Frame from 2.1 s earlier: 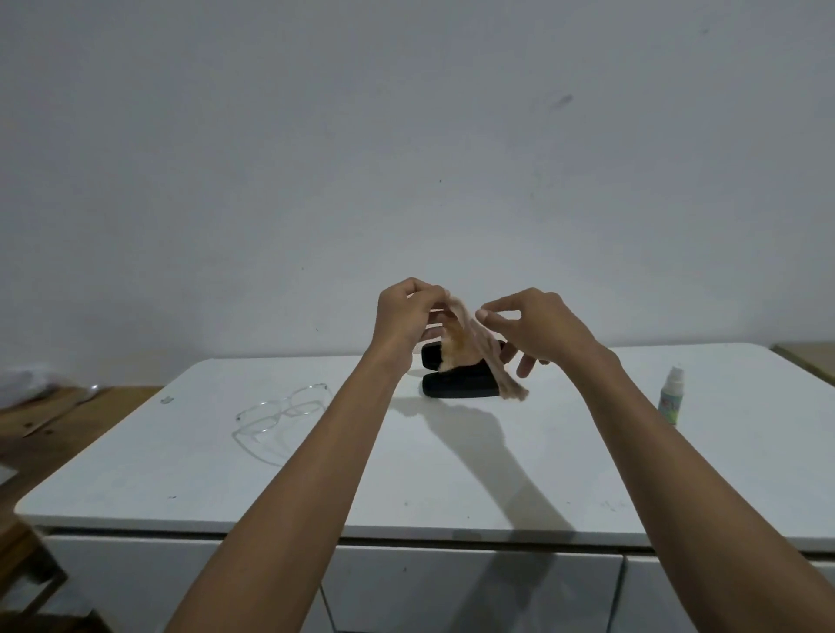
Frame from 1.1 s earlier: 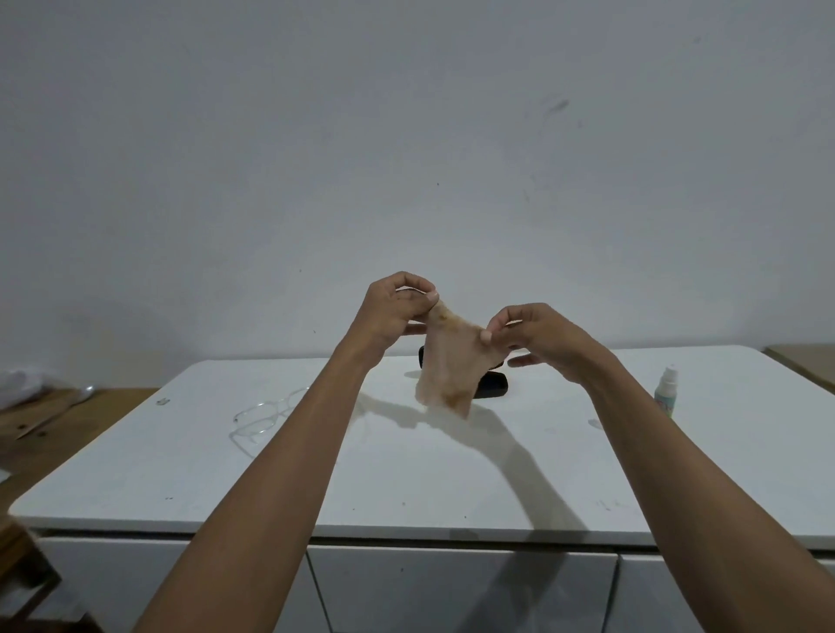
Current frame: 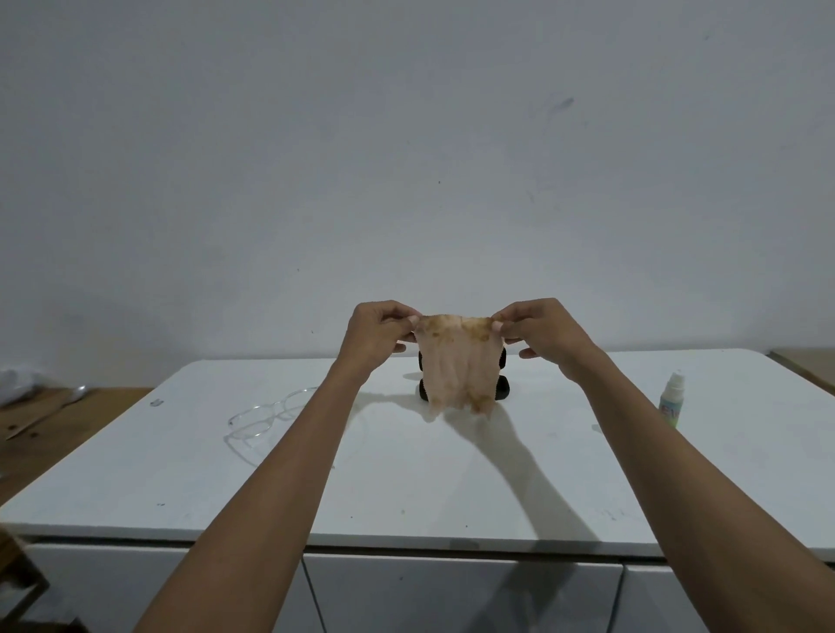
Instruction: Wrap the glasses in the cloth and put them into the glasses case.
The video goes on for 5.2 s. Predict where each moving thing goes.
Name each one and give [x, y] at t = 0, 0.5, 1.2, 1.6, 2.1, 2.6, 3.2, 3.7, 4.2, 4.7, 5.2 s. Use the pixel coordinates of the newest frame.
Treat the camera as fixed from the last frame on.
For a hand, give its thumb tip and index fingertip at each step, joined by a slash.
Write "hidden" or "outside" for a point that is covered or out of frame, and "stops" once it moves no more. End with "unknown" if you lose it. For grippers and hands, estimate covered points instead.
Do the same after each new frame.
peach cleaning cloth: [461, 364] [461, 447] [468, 465] [469, 468] [468, 463] stops
clear-framed glasses: [273, 416] [273, 416] [273, 416] [273, 416] [273, 416] [273, 416] [273, 416] [273, 416] [266, 423] [384, 426] [464, 446]
left hand: [412, 322]/[418, 324] [416, 466]/[426, 467] [431, 407]/[430, 413] [439, 426]/[436, 424] [428, 423]/[428, 417] [435, 413]/[428, 405] [423, 412]/[417, 402] [236, 434]/[266, 408] [234, 430]/[242, 426] [358, 397]/[358, 389] [428, 413]/[426, 404]
right hand: [496, 327]/[491, 329] [507, 463]/[497, 463] [518, 416]/[505, 417] [495, 419]/[493, 421] [502, 411]/[497, 408] [494, 404]/[489, 402] [466, 412]/[459, 406] [351, 422]/[324, 406] [346, 394]/[330, 392] [446, 373]/[439, 367] [523, 397]/[513, 393]

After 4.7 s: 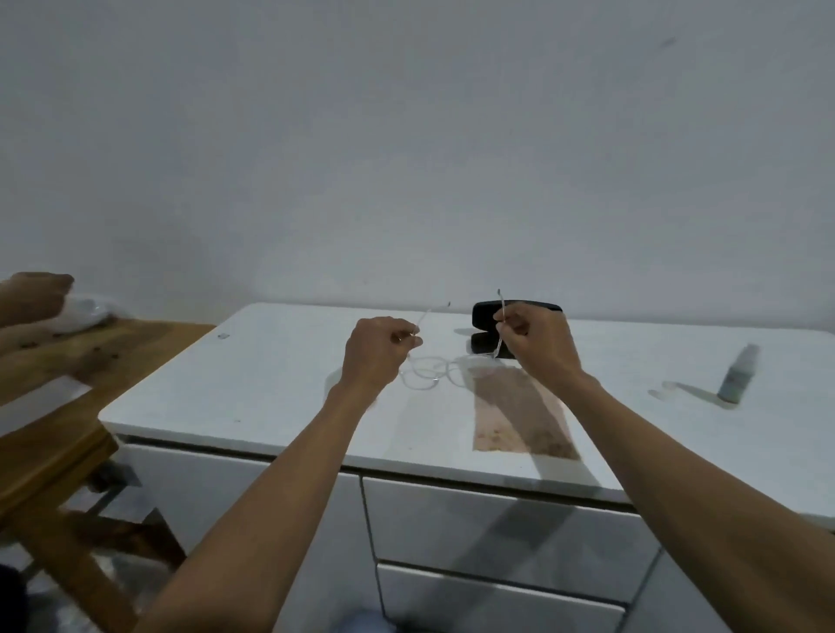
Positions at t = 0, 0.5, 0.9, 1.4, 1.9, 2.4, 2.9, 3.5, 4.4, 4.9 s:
clear-framed glasses: [446, 368] [523, 394] [523, 401] stops
left hand: [417, 342]/[416, 336] [484, 363]/[483, 355] [484, 375]/[479, 365] [464, 370]/[473, 364] [484, 373]/[481, 372] [470, 365]/[479, 363] [453, 375]/[478, 386] [438, 378]/[450, 377] [509, 404]/[507, 401] [504, 424]/[504, 420]
right hand: [505, 326]/[497, 321] [583, 355]/[572, 350] [576, 373]/[566, 367] [575, 372]/[566, 365] [546, 378]/[547, 377] [575, 368]/[551, 369] [575, 383]/[559, 391] [579, 389]/[569, 388] [540, 407]/[539, 409] [555, 427]/[551, 426]

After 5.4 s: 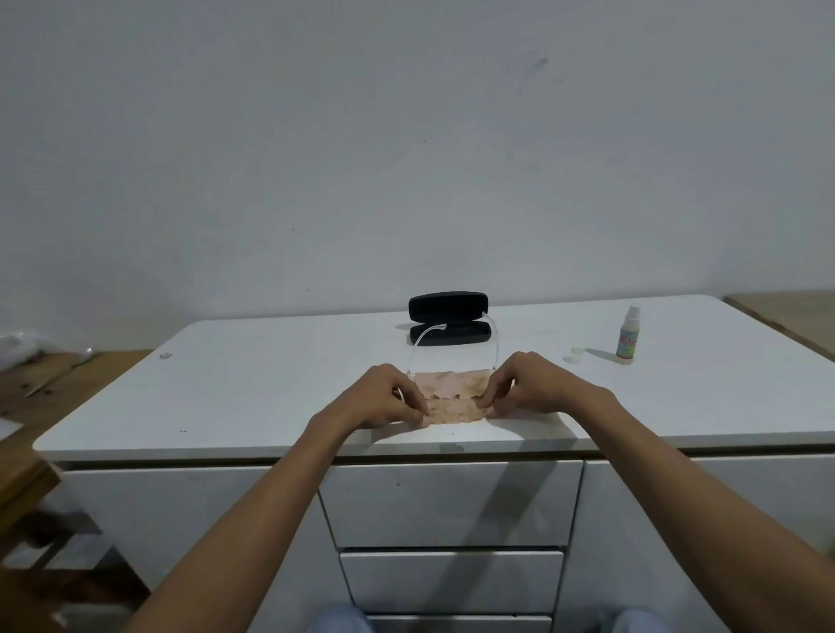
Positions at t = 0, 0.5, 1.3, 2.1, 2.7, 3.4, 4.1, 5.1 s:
peach cleaning cloth: [453, 397] [451, 384] [451, 382] [451, 382] [450, 385] [450, 381] [447, 319] [445, 329]
clear-framed glasses: [451, 382] [451, 382] [451, 382] [450, 370] [450, 373] [450, 371] [448, 313] [447, 324]
left hand: [426, 420]/[427, 415] [418, 377]/[422, 383] [414, 360]/[404, 342] [417, 379]/[429, 366] [439, 391]/[434, 366] [433, 393]/[435, 370] [427, 331]/[429, 312] [421, 326]/[432, 325]
right hand: [488, 415]/[482, 407] [487, 374]/[481, 379] [492, 350]/[505, 347] [471, 349]/[461, 343] [467, 388]/[464, 360] [474, 386]/[459, 355] [465, 327]/[456, 299] [466, 324]/[456, 312]

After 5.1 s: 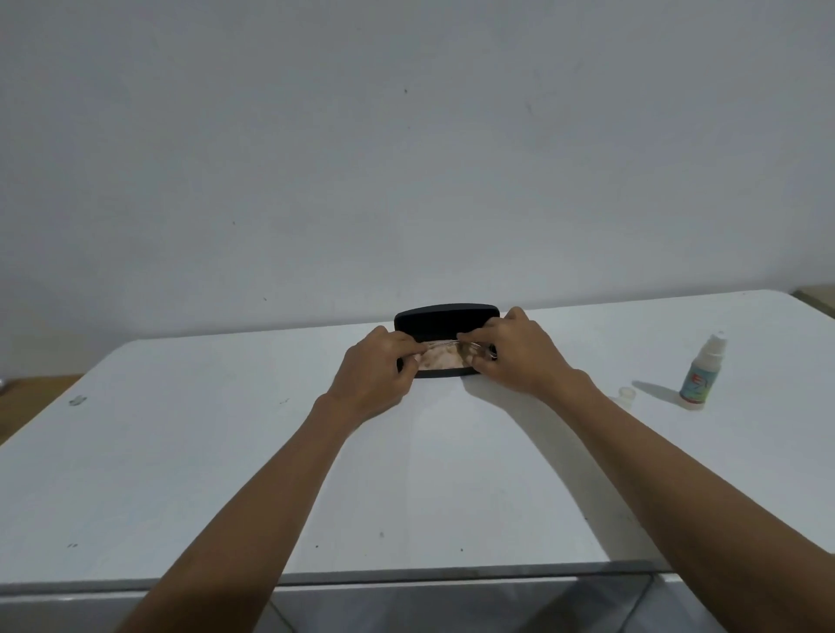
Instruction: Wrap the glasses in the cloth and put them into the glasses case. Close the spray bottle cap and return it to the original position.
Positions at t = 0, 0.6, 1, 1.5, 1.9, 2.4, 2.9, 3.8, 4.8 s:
black glasses case: [446, 339] [448, 340] [446, 346] [449, 357] [450, 357] [440, 316] stops
clear spray bottle cap: [626, 397] [626, 397] [626, 397] [626, 397] [626, 397] [626, 397] [626, 397] [626, 397] [711, 343]
left hand: [411, 355]/[426, 351] [401, 303]/[393, 302] [411, 323]/[419, 332] [414, 378]/[415, 346] [418, 383]/[414, 345] [414, 335]/[409, 306] [419, 332]/[414, 301] [645, 414]/[653, 391] [707, 349]/[726, 342]
right hand: [471, 350]/[457, 331] [477, 292]/[480, 292] [472, 316]/[474, 320] [481, 365]/[480, 345] [476, 378]/[481, 354] [469, 327]/[471, 309] [477, 326]/[471, 310] [692, 365]/[718, 337] [693, 370]/[695, 360]

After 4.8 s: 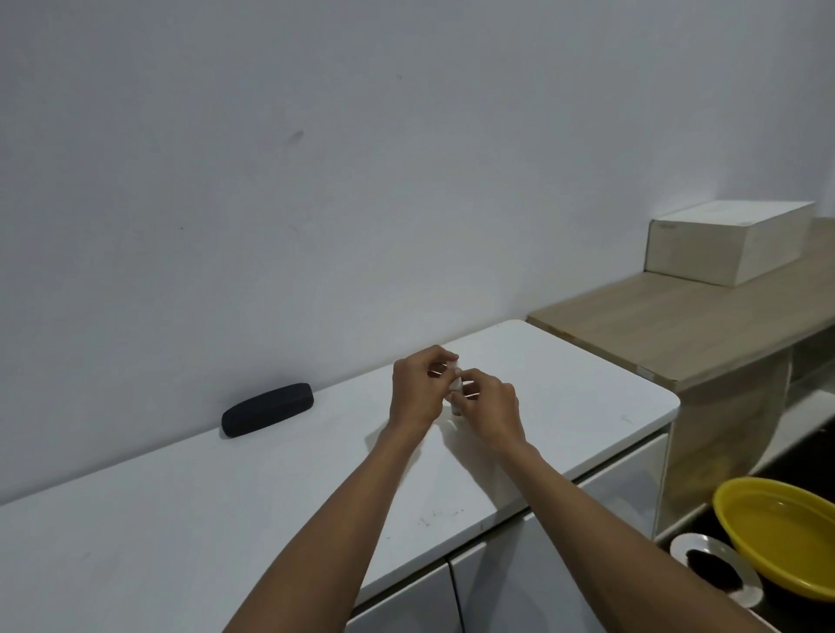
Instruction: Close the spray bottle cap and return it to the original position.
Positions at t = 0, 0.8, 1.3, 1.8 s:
small spray bottle: [457, 393] [370, 393] [326, 377] [320, 373]
clear spray bottle cap: [453, 369] [366, 371] [326, 356] [316, 355]
left hand: [450, 374]/[457, 367] [306, 444]/[268, 445] [309, 446]/[262, 433] [309, 445]/[263, 432]
right hand: [450, 392]/[451, 384] [365, 399]/[367, 395] [321, 379]/[327, 374] [317, 383]/[332, 361]

